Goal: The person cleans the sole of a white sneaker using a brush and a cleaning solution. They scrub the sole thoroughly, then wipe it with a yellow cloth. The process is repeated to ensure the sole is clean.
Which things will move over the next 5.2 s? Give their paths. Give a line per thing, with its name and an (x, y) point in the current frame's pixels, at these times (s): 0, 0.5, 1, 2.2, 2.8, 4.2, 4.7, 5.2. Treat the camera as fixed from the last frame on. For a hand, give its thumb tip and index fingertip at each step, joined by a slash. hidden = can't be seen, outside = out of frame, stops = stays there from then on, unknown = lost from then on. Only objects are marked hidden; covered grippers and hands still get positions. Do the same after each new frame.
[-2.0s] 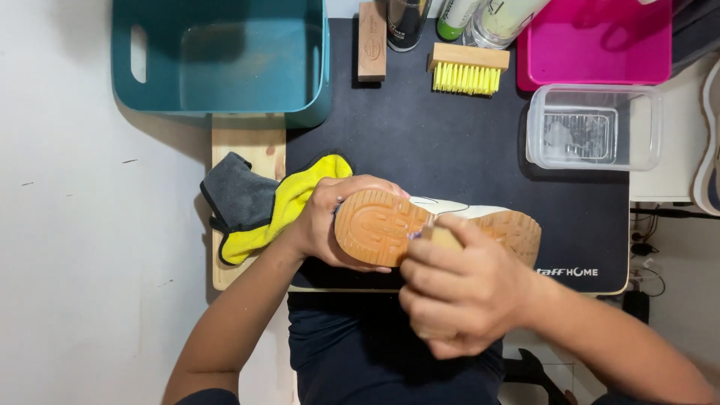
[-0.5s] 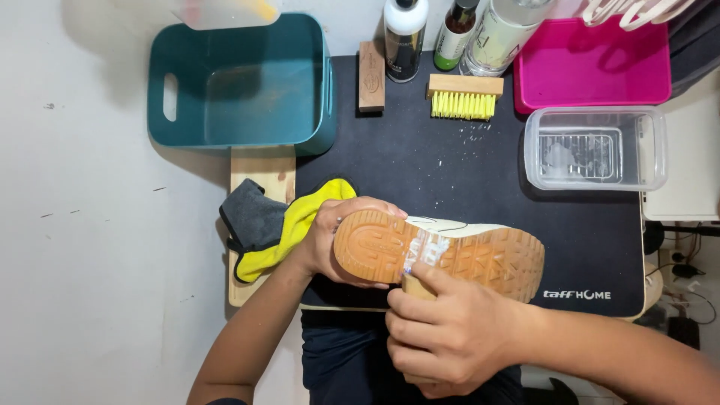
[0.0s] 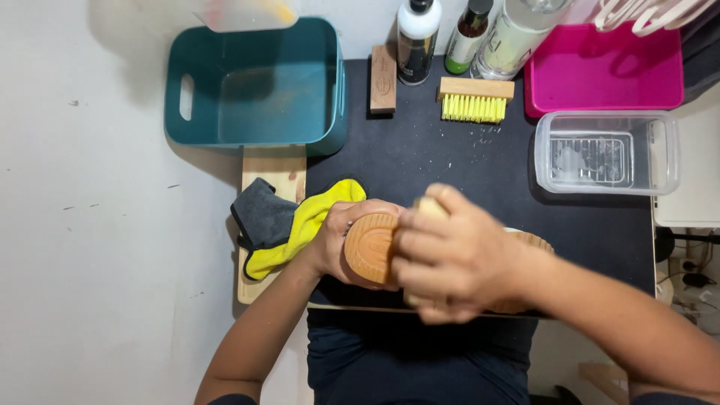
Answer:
white sneaker with gum sole: (377, 250) (443, 263) (409, 265) (442, 269) (446, 238) (446, 255) (447, 252) (368, 258)
wooden brush with blue bristles: (430, 231) (441, 205) (441, 211) (444, 202) (422, 270) (382, 297) (387, 284) (405, 209)
left hand: (391, 286)/(396, 217) (394, 291)/(398, 218) (394, 289)/(397, 219) (391, 290)/(400, 221) (391, 284)/(398, 220) (386, 280)/(395, 230) (386, 283)/(396, 229) (390, 278)/(391, 234)
right hand: (406, 301)/(410, 268) (413, 243)/(418, 216) (407, 268)/(414, 240) (412, 236)/(423, 211) (403, 341)/(400, 311) (367, 352)/(384, 334) (376, 336)/(384, 315) (373, 274)/(386, 247)

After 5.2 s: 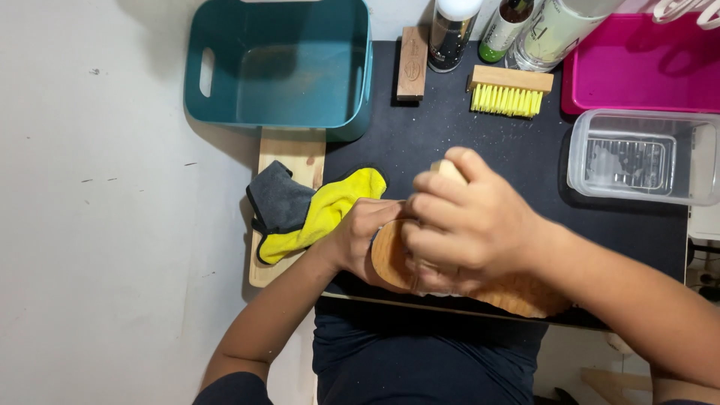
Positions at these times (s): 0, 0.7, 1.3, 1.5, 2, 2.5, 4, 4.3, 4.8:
white sneaker with gum sole: (396, 256) (483, 255) (399, 254) (489, 260) (401, 258) (425, 269) (483, 267) (486, 270) (466, 279)
wooden brush with blue bristles: (443, 208) (411, 295) (460, 211) (421, 302) (457, 229) (470, 217) (554, 222) (659, 240) (692, 313)
left hand: (418, 278)/(421, 233) (414, 268)/(432, 233) (419, 285)/(426, 222) (420, 271)/(432, 231) (419, 284)/(428, 223) (423, 286)/(430, 220) (422, 288)/(439, 238) (425, 291)/(439, 235) (415, 319)/(407, 233)
right hand: (406, 274)/(419, 247) (399, 352)/(414, 333) (412, 285)/(425, 262) (409, 357)/(421, 337) (421, 290)/(434, 267) (428, 270)/(438, 240) (552, 228)/(536, 214) outside/(679, 214) outside/(693, 280)

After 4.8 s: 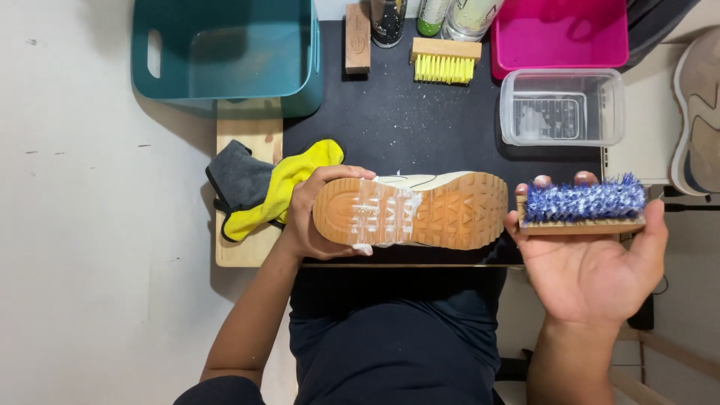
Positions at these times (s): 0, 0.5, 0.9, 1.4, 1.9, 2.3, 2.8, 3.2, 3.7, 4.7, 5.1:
white sneaker with gum sole: (411, 211) (405, 200) (395, 177) (389, 169) (380, 170) (367, 169) (390, 156) (393, 157) (396, 169) (391, 162) (382, 165)
wooden brush with blue bristles: (583, 208) (522, 186) (415, 221) (425, 148) (418, 169) (406, 182) (405, 205) (409, 204) (435, 130) (419, 200) (416, 190)
left hand: (369, 253)/(356, 177) (365, 242)/(349, 171) (360, 220)/(350, 151) (361, 210)/(350, 143) (358, 208)/(350, 142) (353, 210)/(346, 143) (353, 209)/(347, 143) (356, 206)/(347, 141) (361, 211)/(349, 141) stops
right hand: (666, 206)/(582, 182) (595, 176)/(520, 171) (421, 261)/(412, 212) (406, 189)/(411, 152) (398, 210)/(401, 168) (392, 212)/(394, 179) (397, 226)/(394, 197) (400, 229)/(394, 195) (413, 171)/(426, 133) (409, 223)/(410, 189) (406, 215)/(406, 184)

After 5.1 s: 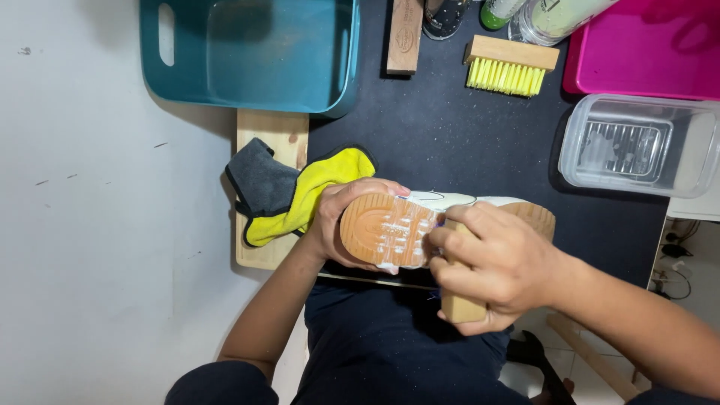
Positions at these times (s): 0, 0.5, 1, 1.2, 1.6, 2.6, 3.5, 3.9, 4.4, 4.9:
white sneaker with gum sole: (423, 227) (444, 234) (444, 236) (445, 225) (427, 232) (442, 234) (435, 214) (437, 219) (447, 220) (445, 220)
wooden brush with blue bristles: (460, 273) (497, 194) (498, 204) (466, 297) (469, 272) (497, 227) (499, 227) (484, 255) (452, 301) (497, 248)
left hand: (392, 277)/(391, 198) (394, 272)/(391, 192) (398, 271)/(393, 193) (398, 274)/(394, 195) (398, 272)/(393, 192) (399, 270)/(392, 192) (395, 268)/(364, 243) (401, 282)/(367, 250) (396, 286)/(375, 259) (407, 292)/(378, 262)
right hand: (446, 308)/(449, 259) (463, 231)/(484, 189) (456, 254)/(472, 217) (442, 318)/(446, 279) (447, 305)/(450, 266) (453, 263)/(473, 230) (459, 243)/(482, 217) (432, 274)/(459, 249) (425, 326)/(440, 288) (440, 256)/(471, 244)

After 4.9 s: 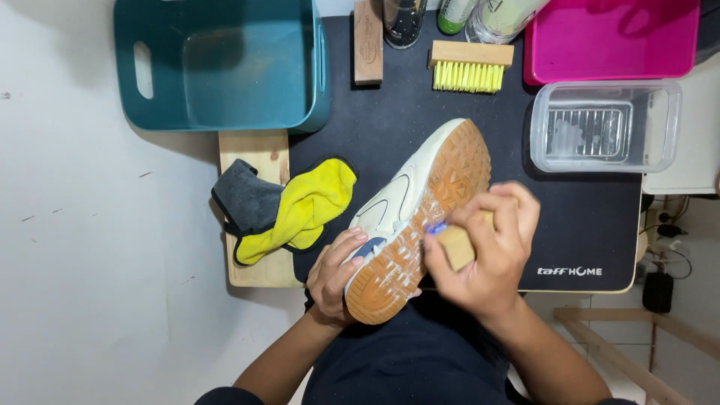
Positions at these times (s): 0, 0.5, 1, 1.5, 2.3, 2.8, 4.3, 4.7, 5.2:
wooden brush with blue bristles: (464, 236) (409, 323) (463, 220) (407, 314) (408, 322) (454, 205) (455, 217) (456, 214) (419, 294)
left hand: (388, 290)/(356, 263) (371, 291)/(358, 261) (379, 294)/(359, 261) (367, 291)/(360, 261) (373, 289)/(359, 262) (378, 284)/(359, 261) stops
right hand: (412, 250)/(440, 236) (394, 349)/(399, 313) (421, 242)/(442, 226) (388, 338)/(398, 309) (388, 342)/(393, 301) (406, 243)/(428, 214) (409, 263)/(427, 226) (407, 260)/(428, 223) (393, 327)/(403, 290)

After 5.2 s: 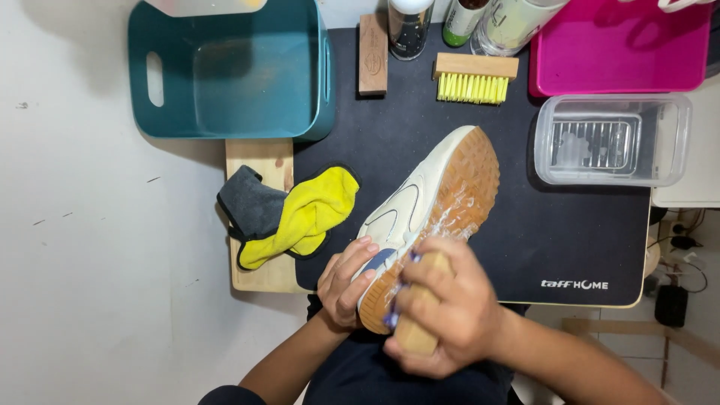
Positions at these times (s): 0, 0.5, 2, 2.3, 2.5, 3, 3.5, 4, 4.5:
wooden brush with blue bristles: (421, 304) (418, 327) (411, 349) (411, 341) (472, 247) (458, 250) (378, 338) (406, 299) (538, 257)
left hand: (382, 293)/(369, 273) (377, 299)/(366, 270) (384, 285)/(370, 271) (380, 287)/(371, 270) (391, 287)/(369, 272) (384, 293)/(367, 270) (371, 288)/(364, 272) (368, 293)/(362, 272) (383, 310)/(361, 271)
right hand: (393, 336)/(405, 299) (396, 344)/(406, 303) (392, 371)/(408, 328) (385, 367)/(404, 329) (433, 277)/(452, 249) (413, 277)/(437, 253) (358, 357)/(373, 316) (376, 321)/(398, 285) (603, 249)/(565, 245)

